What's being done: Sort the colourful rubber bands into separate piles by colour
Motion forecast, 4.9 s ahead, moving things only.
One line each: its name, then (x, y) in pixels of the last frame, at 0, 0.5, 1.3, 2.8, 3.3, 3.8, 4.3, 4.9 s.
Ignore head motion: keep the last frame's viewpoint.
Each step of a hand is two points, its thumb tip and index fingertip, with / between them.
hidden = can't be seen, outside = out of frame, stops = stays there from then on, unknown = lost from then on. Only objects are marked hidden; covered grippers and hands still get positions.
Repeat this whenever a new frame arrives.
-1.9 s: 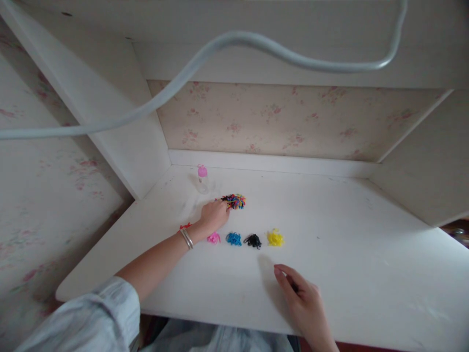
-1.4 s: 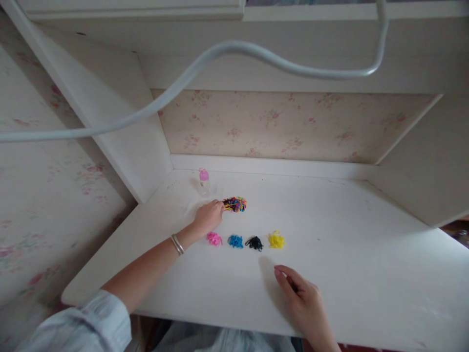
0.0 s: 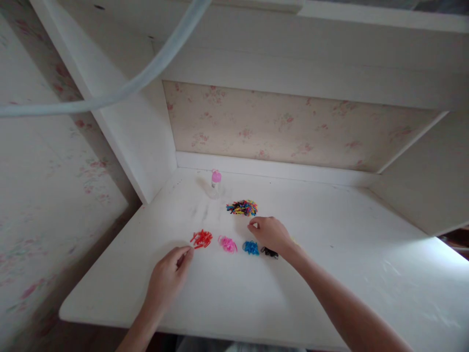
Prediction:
black rubber band: hidden hidden hidden (253, 219) (277, 245) (281, 251) hidden hidden
left hand: (191, 252)/(193, 253) (192, 254)/(195, 255) (193, 255)/(196, 254) (194, 258)/(196, 257) (197, 257)/(197, 255) (197, 258)/(198, 254) (197, 258)/(197, 254) (207, 249)/(207, 248)
right hand: (253, 225)/(251, 226) (244, 214)/(247, 218) (244, 215)/(248, 217) (258, 222)/(255, 225) (282, 246)/(279, 254) (286, 251)/(282, 257) (284, 252)/(280, 255) (300, 273)/(293, 273)

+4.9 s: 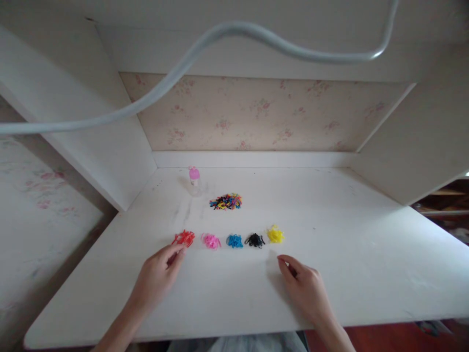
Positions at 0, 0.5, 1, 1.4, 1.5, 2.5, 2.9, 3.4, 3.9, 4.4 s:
yellow rubber band: hidden hidden hidden (230, 202) (253, 214) hidden hidden hidden hidden hidden
yellow rubber band: hidden hidden hidden hidden hidden hidden hidden hidden (228, 202) (265, 212)
left hand: (184, 251)/(187, 249) (220, 209)/(221, 208) (220, 205)/(219, 207) (231, 204)/(231, 205) (252, 214)/(251, 216) (226, 219)/(229, 222) (181, 265)/(187, 265) (179, 266)/(188, 263) (180, 268)/(189, 265) (184, 267)/(192, 264)
right hand: (281, 260)/(276, 260) (281, 265)/(274, 263) (280, 265)/(273, 264) (279, 264)/(273, 264) (280, 264)/(273, 263) (280, 264)/(273, 264) (256, 232)/(253, 235) (224, 204)/(230, 208) (229, 201)/(232, 206) (269, 212)/(267, 213)

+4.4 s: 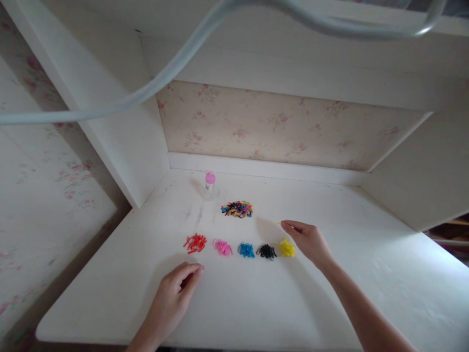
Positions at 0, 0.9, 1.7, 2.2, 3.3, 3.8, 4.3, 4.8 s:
black rubber band: hidden hidden hidden (238, 212) (250, 226) (272, 248) hidden hidden
left hand: (200, 272)/(207, 270) (230, 238)/(231, 240) (240, 214)/(239, 215) (238, 213)/(238, 215) (249, 224)/(248, 227) (271, 248)/(267, 255) (266, 240)/(266, 245) (215, 258)/(214, 258)
right hand: (285, 225)/(281, 225) (313, 277)/(307, 276) (313, 277)/(305, 277) (313, 277)/(304, 278) (312, 278)/(303, 278) (313, 278)/(304, 279) (311, 278)/(303, 278) (304, 269)/(297, 270)

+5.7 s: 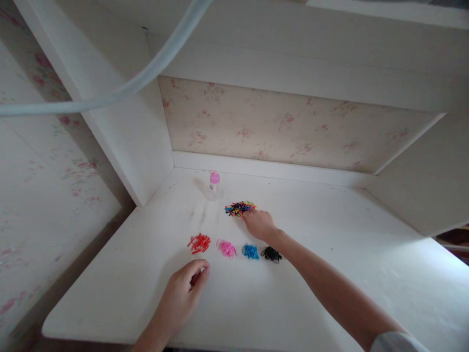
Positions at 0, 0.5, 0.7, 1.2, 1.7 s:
yellow rubber band: (243, 214) (262, 219) (286, 233) (299, 250) hidden
left hand: (208, 271)/(209, 274) (208, 273)/(211, 273) (209, 273)/(211, 273) (211, 273)/(212, 274) (240, 233)/(237, 235)
right hand: (244, 217)/(245, 220) (267, 220)/(264, 224) (289, 233)/(284, 236) (305, 251)/(298, 252) (321, 267)/(314, 266)

